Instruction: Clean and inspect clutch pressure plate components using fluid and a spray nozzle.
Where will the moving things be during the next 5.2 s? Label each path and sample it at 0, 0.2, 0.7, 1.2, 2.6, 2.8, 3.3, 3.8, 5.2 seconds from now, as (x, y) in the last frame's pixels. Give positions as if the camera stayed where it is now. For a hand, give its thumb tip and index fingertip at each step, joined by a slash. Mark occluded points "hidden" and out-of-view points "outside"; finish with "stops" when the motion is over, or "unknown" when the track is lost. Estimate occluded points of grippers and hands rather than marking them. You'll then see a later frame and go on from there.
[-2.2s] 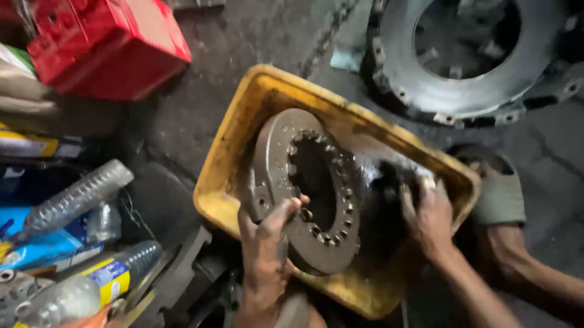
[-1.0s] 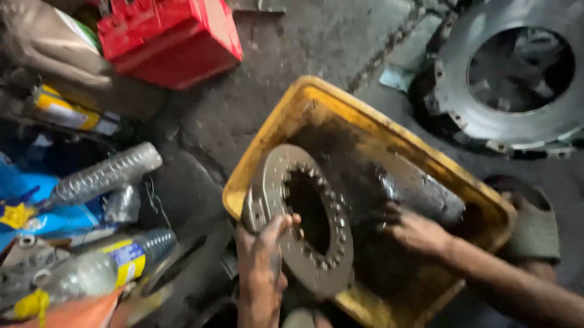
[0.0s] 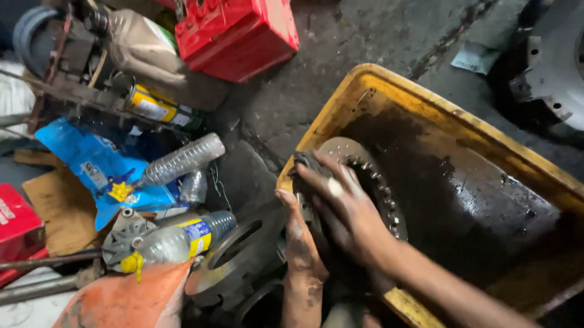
toothed metal pressure plate ring: (358, 193) (346, 196) (354, 220) (349, 204) (354, 211) (357, 215) (361, 214) (360, 209) (354, 207)
dark oily rag: (310, 166) (327, 223) (352, 292) hidden (372, 168) (376, 171) (371, 149) (374, 153) (396, 176)
left hand: (272, 195)/(303, 162) (272, 186)/(296, 156) (284, 181)/(298, 159) (285, 188)/(287, 163) (310, 188)/(304, 160) (305, 192)/(301, 166) (308, 191)/(305, 164) (308, 187)/(304, 163) (296, 189)/(291, 169)
right hand: (323, 205)/(311, 172) (345, 277)/(330, 236) (349, 285)/(339, 259) (319, 259)/(325, 242) (383, 177)/(374, 157) (387, 182)/(379, 164) (376, 153)/(381, 141) (381, 167)/(368, 139) (406, 204)/(377, 170)

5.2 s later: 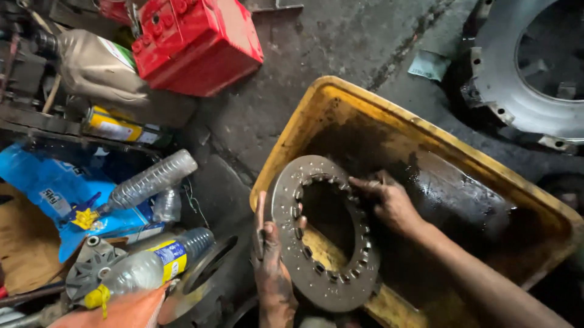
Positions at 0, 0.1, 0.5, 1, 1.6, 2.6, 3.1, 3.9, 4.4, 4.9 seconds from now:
dark oily rag: (370, 190) (378, 212) (394, 241) (391, 241) (408, 266) (414, 266) (421, 235) stops
left hand: (264, 222)/(262, 196) (263, 222)/(261, 197) (265, 218)/(262, 195) (267, 215)/(266, 196) (268, 213)/(269, 194) (264, 207)/(261, 190) (258, 218)/(269, 195) (245, 228)/(281, 195) (246, 234)/(279, 202) (257, 229)/(284, 201)
right hand: (385, 214)/(353, 183) (387, 224)/(364, 201) (404, 259)/(376, 229) (392, 247)/(389, 231) (415, 279)/(389, 254) (424, 273)/(400, 256) outside/(336, 268) outside/(306, 250) (305, 326)/(293, 245) (320, 305)/(320, 245)

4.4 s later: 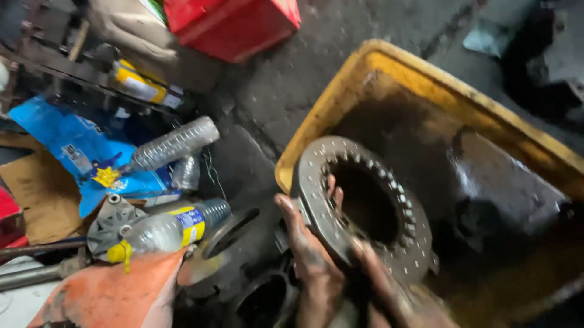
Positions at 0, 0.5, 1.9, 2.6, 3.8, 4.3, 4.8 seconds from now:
toothed metal pressure plate ring: (363, 208) (363, 200) (335, 203) (342, 204) hidden hidden (189, 313)
clear spray bottle with yellow and blue nozzle: (167, 147) (167, 147) (167, 147) (167, 147) (311, 50) (54, 219) (236, 214)
left hand: (275, 200)/(311, 172) (288, 196)/(316, 171) (292, 208)/(316, 180) (306, 203)/(310, 182) unknown
right hand: (346, 300)/(334, 214) (350, 283)/(349, 222) (343, 221)/(331, 169) (358, 216)/(340, 178) outside (53, 255)/(4, 219) (283, 275)/(283, 267)

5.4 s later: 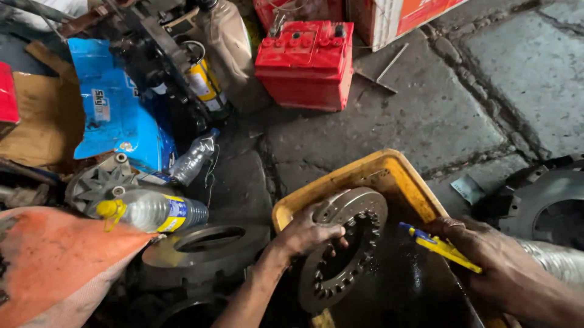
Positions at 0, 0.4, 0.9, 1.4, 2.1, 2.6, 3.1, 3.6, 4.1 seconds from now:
toothed metal pressure plate ring: (343, 250) (354, 254) stops
clear spray bottle with yellow and blue nozzle: (520, 255) (517, 258) (468, 247) (482, 276) (473, 278) (483, 284) (489, 287) (497, 291) (518, 289)
left hand: (341, 231)/(349, 201) (355, 244)/(369, 202) (364, 244)/(369, 204) (367, 245)/(370, 208) (369, 245)/(371, 225) (361, 238)/(361, 226) (354, 240)/(364, 223) (351, 238)/(363, 218) (347, 236)/(352, 215)
right hand: (468, 275)/(441, 227) (463, 268)/(440, 235) (451, 262)/(433, 233) (439, 255)/(436, 239) (450, 231)/(436, 225) (449, 257)/(440, 235) (458, 261)/(448, 232) (459, 260)/(458, 238) (473, 257)/(470, 231)

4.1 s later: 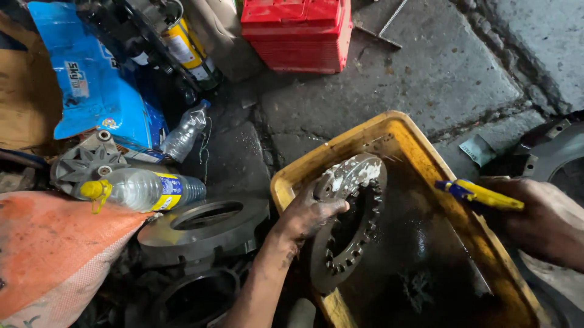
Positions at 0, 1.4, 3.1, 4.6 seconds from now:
toothed metal pressure plate ring: (349, 222) (354, 217) (381, 211) (394, 204)
clear spray bottle with yellow and blue nozzle: (534, 251) (555, 274) (529, 307) (519, 296)
left hand: (342, 204)/(348, 181) (349, 196)/(348, 177) (380, 169)/(364, 162) (364, 157)/(374, 158)
right hand: (479, 214)/(476, 187) (498, 242)/(491, 222) (512, 318)/(513, 275) (471, 260)/(454, 230)

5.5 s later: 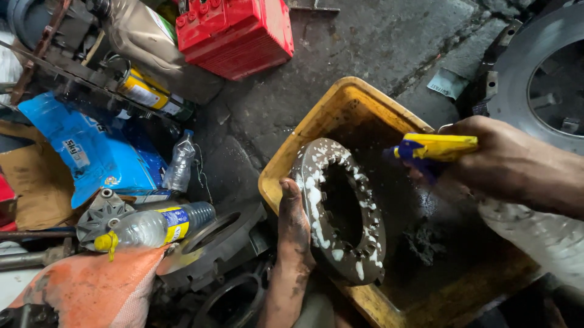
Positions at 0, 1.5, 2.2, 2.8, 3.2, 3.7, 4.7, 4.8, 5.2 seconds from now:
clear spray bottle with yellow and blue nozzle: (516, 219) (529, 214) (535, 235) (527, 250) (522, 248) (520, 241) (518, 243) stops
left hand: (279, 182)/(318, 167) (275, 191)/(305, 174) (266, 192)/(297, 179) (263, 194)/(290, 179) (264, 196)/(289, 183) (265, 198)/(288, 181) stops
right hand: (443, 174)/(441, 155) (448, 167)/(441, 152) (462, 190)/(460, 179) (455, 206)/(460, 198) (454, 202)/(452, 201) (450, 195)/(447, 190) (440, 191)/(443, 189) (441, 195)/(443, 189) (438, 198)/(440, 188)

